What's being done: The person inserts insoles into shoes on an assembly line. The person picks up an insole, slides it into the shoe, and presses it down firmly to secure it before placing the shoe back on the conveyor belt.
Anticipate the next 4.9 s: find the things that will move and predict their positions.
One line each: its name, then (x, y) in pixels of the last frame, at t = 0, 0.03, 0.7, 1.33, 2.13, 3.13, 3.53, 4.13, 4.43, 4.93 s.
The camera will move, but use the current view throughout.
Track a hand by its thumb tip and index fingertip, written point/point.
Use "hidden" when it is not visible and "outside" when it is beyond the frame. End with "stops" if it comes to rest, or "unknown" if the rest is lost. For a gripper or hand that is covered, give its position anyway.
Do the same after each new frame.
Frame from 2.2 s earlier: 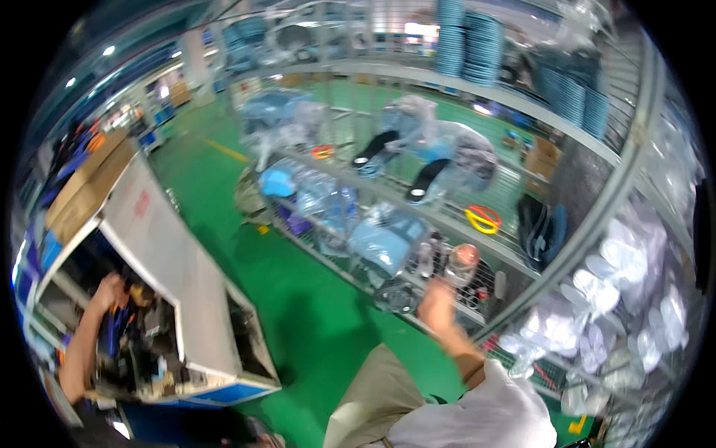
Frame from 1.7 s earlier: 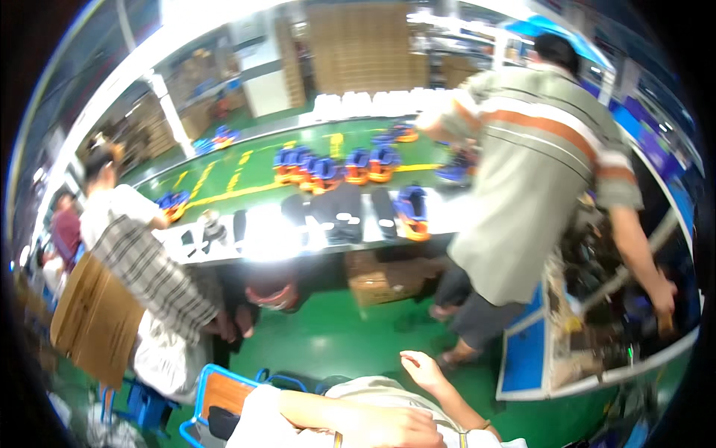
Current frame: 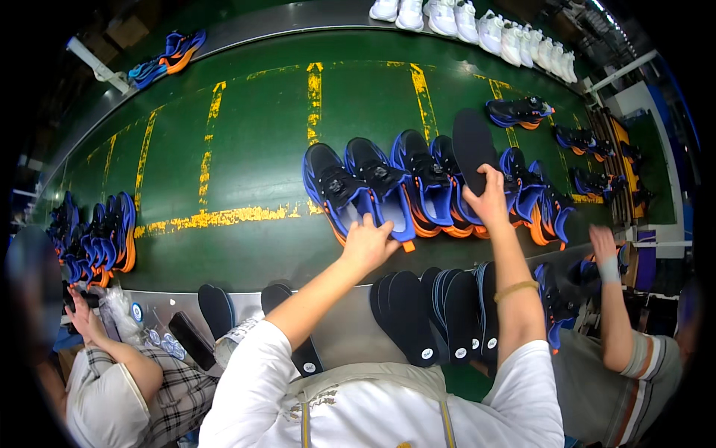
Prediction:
black, blue and orange sneaker: (339, 193) (340, 193) (336, 218) (338, 215) (336, 214) (328, 226) (334, 221) stops
black, blue and orange sneaker: (380, 188) (381, 188) (380, 190) (380, 190) (380, 190) (380, 190) (380, 190) (378, 211) (374, 212) (368, 210)
black insole with blue underside: (474, 151) (476, 152) (349, 218) (356, 219) (362, 231) (330, 234) (346, 239) stops
black insole with blue underside: hidden hidden hidden hidden hidden (517, 288) (537, 238) (389, 211) (386, 219) (382, 220)
left hand: (390, 244)/(383, 228) (390, 245)/(383, 227) (330, 177)/(319, 198) (333, 189)/(324, 202) (336, 203)/(331, 185) (304, 213)/(307, 203) (345, 198)/(338, 180) (384, 179)/(365, 190) (378, 184)/(360, 194) (379, 191)/(366, 193)
right hand: (468, 188)/(481, 166) (471, 189)/(484, 165) (364, 240)/(369, 240) (353, 237)/(356, 235) (360, 265)/(374, 255) (507, 314)/(519, 304) (536, 260)/(534, 256) (395, 232)/(395, 229) (397, 249)/(403, 242) (388, 235)/(389, 229)

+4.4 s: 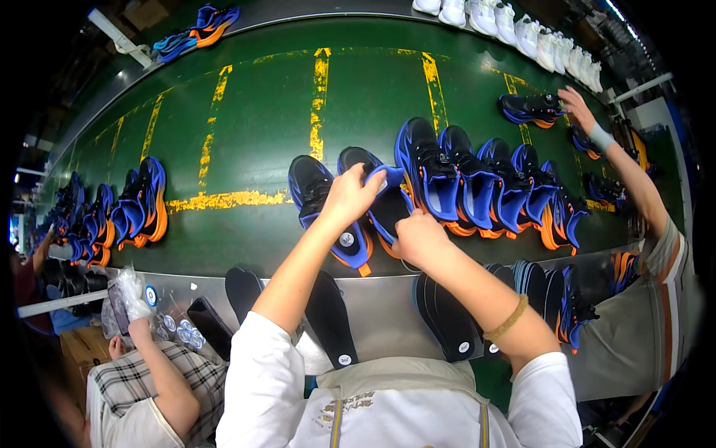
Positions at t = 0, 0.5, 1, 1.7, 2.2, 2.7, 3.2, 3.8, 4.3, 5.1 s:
black, blue and orange sneaker: (428, 171) (428, 171) (428, 171) (428, 171) (434, 172) (447, 198) (440, 196) (444, 198) (440, 197) (436, 200)
black insole with blue underside: hidden hidden hidden hidden (524, 302) (517, 298) (497, 218) (457, 203) (453, 203) hidden
left hand: (383, 172)/(364, 182) (384, 180)/(370, 181) (374, 188)/(374, 171) (338, 172)/(334, 180) (432, 181)/(434, 151) (453, 164)/(434, 176) (461, 176)/(447, 181) (457, 172)/(445, 182) (451, 183)/(438, 182) (454, 177)/(441, 184)
right hand: (399, 243)/(406, 236) (392, 228)/(394, 222) (399, 248)/(405, 240) (443, 265)/(448, 244) (508, 223)/(514, 205) (499, 334)/(528, 312) (512, 264)/(521, 236) (455, 218)/(458, 215) (456, 226)/(454, 223) (446, 223)/(437, 216)

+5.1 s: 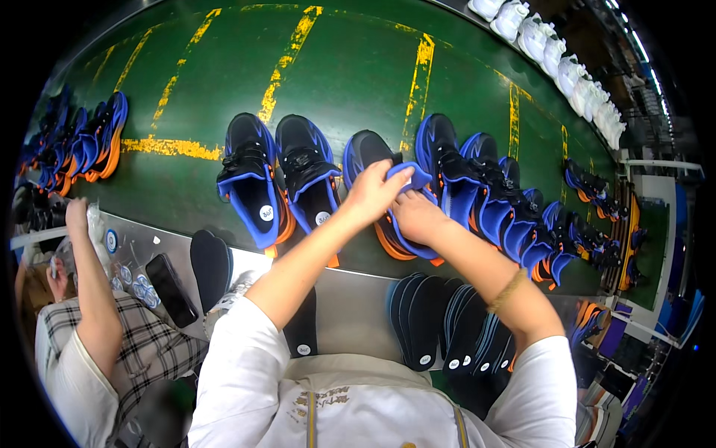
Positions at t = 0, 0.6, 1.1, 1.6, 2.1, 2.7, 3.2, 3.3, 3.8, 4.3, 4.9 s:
black, blue and orange sneaker: (450, 171) (450, 171) (450, 171) (450, 171) (443, 200) (437, 199) (432, 198) (431, 201) (432, 207) (440, 211) (428, 212)
black insole with blue underside: hidden hidden (400, 226) (385, 210) stops
black insole with blue underside: hidden hidden hidden (514, 330) (544, 283) (450, 215) (441, 210) (439, 211) (434, 218) (453, 236) (441, 236)
left hand: (412, 173)/(397, 177) (402, 173)/(389, 161) (398, 217)/(403, 188) (427, 142)/(422, 131) (473, 178)/(449, 171) (463, 184)/(444, 182) (455, 177)/(444, 181) (454, 180)/(445, 184) (454, 186)/(443, 176) (460, 215)/(453, 198) (488, 259)/(485, 244)
right hand: (394, 221)/(386, 210) (388, 232)/(394, 218) (412, 282)/(415, 274) (495, 342)/(511, 336) (539, 308)/(536, 304) (449, 247)/(458, 239) (438, 224)/(439, 221) (435, 227)/(437, 222) (437, 241)/(435, 232) (447, 284)/(453, 278) (508, 265)/(516, 264)

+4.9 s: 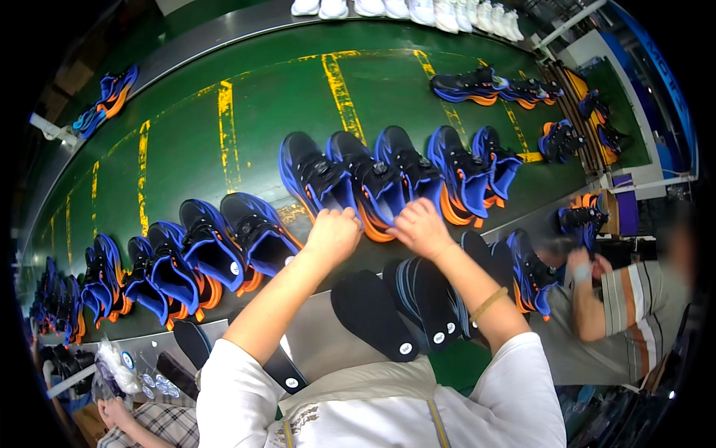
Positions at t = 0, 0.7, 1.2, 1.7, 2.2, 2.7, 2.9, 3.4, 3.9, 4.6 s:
black, blue and orange sneaker: (317, 179) (339, 198) (337, 206) (328, 205) (338, 203) stops
black insole with blue underside: (430, 297) (439, 286) (377, 228) (339, 212) (350, 207) (354, 212) (351, 220) (354, 224) (353, 221) (353, 216)
left hand: (362, 240)/(349, 228) (336, 172)/(324, 175) (333, 172)/(324, 196) (330, 174)/(327, 191) (336, 177)/(324, 197) (328, 177)/(318, 177) (334, 189)/(325, 176) (347, 207)/(338, 198) (348, 204)/(349, 195) (338, 195)/(330, 191)
right hand: (393, 232)/(401, 225) (432, 322)/(452, 298) (412, 259)/(413, 249) (348, 227)/(355, 216) (353, 222)/(353, 222) (360, 229)/(361, 225) (363, 247)/(367, 237) (376, 256)/(374, 249) (326, 202)/(325, 195) (367, 242)/(370, 233)

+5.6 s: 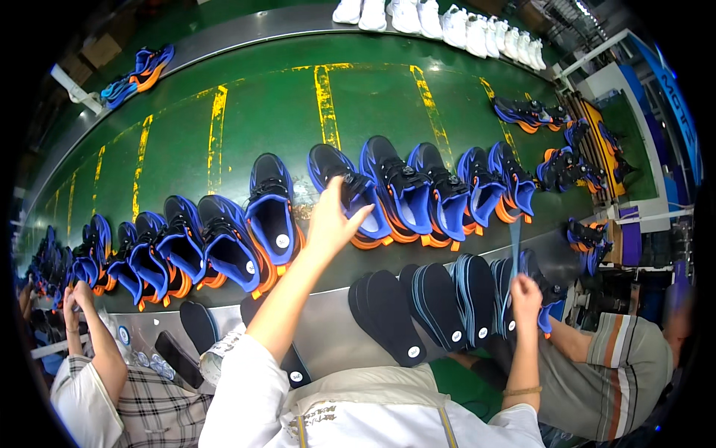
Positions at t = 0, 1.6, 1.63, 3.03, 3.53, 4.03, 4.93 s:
black, blue and orange sneaker: (349, 196) (346, 203) (346, 203) (328, 202) stops
black, blue and orange sneaker: (397, 188) (397, 188) (397, 188) (397, 188) (397, 188) (394, 194) (388, 201)
black insole with blue underside: (516, 252) (355, 211) (356, 211) (333, 212) stops
black insole with blue underside: hidden hidden hidden (466, 278) (469, 290) (432, 208) (400, 204)
left hand: (355, 200)/(337, 181) (344, 184)/(343, 188) (345, 184)/(344, 187) (305, 194)/(305, 189) (339, 173)/(335, 189) (402, 157)/(383, 170) (393, 171)/(382, 183)
right hand: (510, 280)/(512, 278) (362, 227)/(363, 222) (363, 227)/(364, 222) (381, 252)/(382, 233) (466, 321)/(481, 304) (441, 232)/(445, 234) (400, 220)/(398, 217)

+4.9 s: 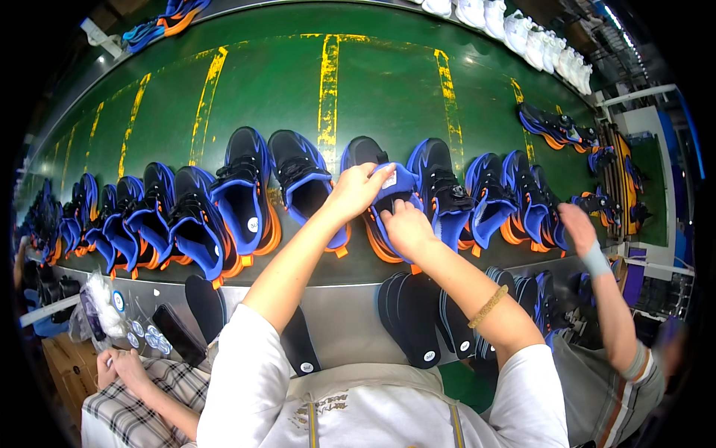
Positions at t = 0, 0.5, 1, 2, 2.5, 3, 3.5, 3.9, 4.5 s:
black, blue and orange sneaker: (381, 198) (382, 200) (383, 201) (376, 207) (368, 194) stops
black, blue and orange sneaker: (490, 200) (490, 200) (490, 200) (490, 200) (498, 187) stops
black insole with blue underside: (392, 206) (391, 207) (392, 214) (394, 232) (396, 227) (397, 221) (397, 221) (397, 221) (374, 211)
left hand: (389, 167)/(376, 178) (392, 172)/(382, 180) (405, 185)/(389, 170) (396, 223)/(380, 208) (451, 223)/(464, 186) (466, 176)/(446, 171) (465, 202)/(461, 178) (493, 205)/(474, 181) (389, 251)/(379, 242)
right hand: (390, 223)/(389, 218) (393, 242)/(388, 225) (373, 212)/(366, 203) (404, 290)/(407, 282) (490, 231)/(498, 215) (504, 332)/(517, 320) (514, 317)/(522, 310) (507, 325)/(522, 313) (508, 319)/(523, 308)

